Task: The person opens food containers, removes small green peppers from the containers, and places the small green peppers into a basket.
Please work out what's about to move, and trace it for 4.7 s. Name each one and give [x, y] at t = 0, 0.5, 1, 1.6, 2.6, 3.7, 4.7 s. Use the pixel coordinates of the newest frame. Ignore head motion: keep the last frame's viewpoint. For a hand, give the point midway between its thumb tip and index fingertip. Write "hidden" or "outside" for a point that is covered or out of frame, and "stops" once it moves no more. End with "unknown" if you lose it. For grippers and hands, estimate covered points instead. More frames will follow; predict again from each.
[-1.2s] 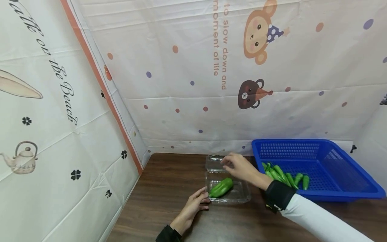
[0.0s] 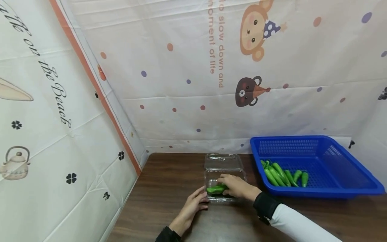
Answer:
small green pepper: [219, 190] [217, 174] [226, 149] [286, 129] [290, 145] [288, 170] [290, 173]
right hand: [221, 191] [219, 177] [228, 151] [288, 129] [292, 143] [289, 167] [292, 172]

